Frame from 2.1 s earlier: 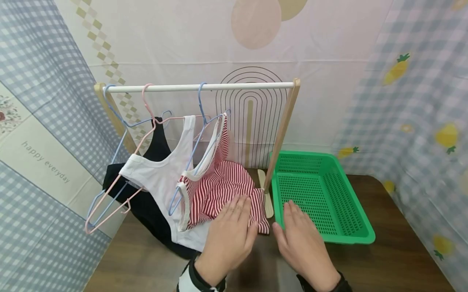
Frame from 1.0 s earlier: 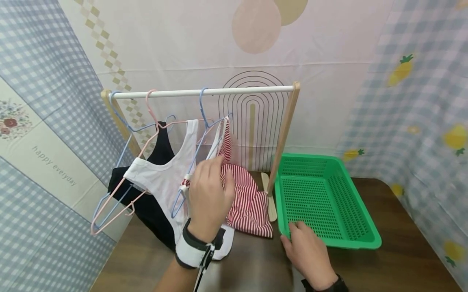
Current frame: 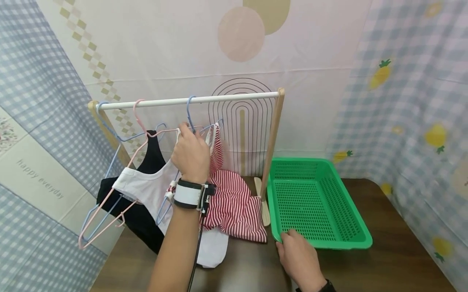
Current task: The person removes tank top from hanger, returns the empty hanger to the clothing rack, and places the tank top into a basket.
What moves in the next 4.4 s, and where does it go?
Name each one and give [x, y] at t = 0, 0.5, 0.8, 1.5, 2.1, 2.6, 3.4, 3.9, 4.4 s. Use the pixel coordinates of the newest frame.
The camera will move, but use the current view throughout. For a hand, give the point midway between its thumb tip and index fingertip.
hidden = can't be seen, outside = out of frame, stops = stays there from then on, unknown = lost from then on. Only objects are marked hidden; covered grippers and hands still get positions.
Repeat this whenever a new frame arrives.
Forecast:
red and white striped tank top: [225, 196] [225, 195] [226, 194] [222, 192] [223, 196] [228, 200] [220, 211] [223, 213] [223, 213]
blue hanger: [201, 134] [203, 133] [204, 132] [193, 146] [195, 173] [206, 208] [226, 235] [224, 241] [226, 243]
left hand: [195, 128] [199, 130] [199, 130] [191, 139] [192, 168] [203, 198] [226, 231] [233, 242] [231, 242]
right hand: [280, 244] [279, 243] [279, 242] [278, 240] [279, 239] [279, 239] [271, 219] [274, 222] [278, 225]

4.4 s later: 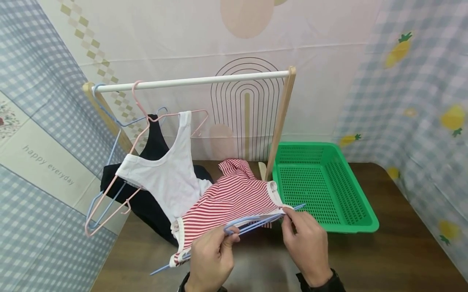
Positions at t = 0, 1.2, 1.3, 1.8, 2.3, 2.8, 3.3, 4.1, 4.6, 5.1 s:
red and white striped tank top: [230, 201] [236, 204] [237, 204] [237, 203] [237, 208] [238, 210] [237, 214] [236, 221] stops
blue hanger: [234, 232] [231, 238] [233, 238] [235, 235] [237, 231] [238, 224] [226, 217] [222, 189] [221, 171] [225, 157]
left hand: [239, 231] [229, 237] [229, 237] [225, 237] [220, 233] [214, 228] [203, 226] [203, 197] [204, 176] [214, 156]
right hand: [286, 213] [307, 207] [308, 207] [305, 213] [295, 219] [289, 225] [285, 229] [287, 230] [290, 229] [291, 229]

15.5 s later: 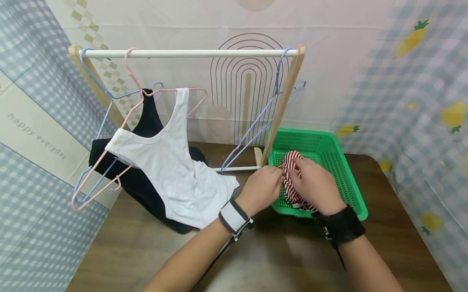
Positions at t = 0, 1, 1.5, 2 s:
left hand: [285, 176] [234, 179] [197, 145] unknown
right hand: [292, 167] [275, 203] [276, 208] unknown

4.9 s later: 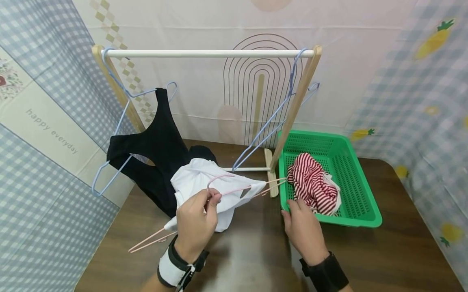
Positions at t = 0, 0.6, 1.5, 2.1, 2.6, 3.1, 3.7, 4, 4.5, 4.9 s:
white tank top: [208, 185] [212, 192] [215, 193] [214, 195] [214, 198] [223, 211] stops
pink hanger: [211, 209] [223, 218] [217, 218] [212, 219] [221, 214] [191, 176] [195, 141] [207, 132] [230, 114] [246, 105]
left hand: [219, 195] [234, 210] [223, 215] [209, 222] [192, 219] [148, 203] [165, 148] [187, 132] [218, 105] [237, 94]
right hand: [286, 207] [269, 201] [293, 196] [302, 196] [298, 201] [286, 211] [285, 216] stops

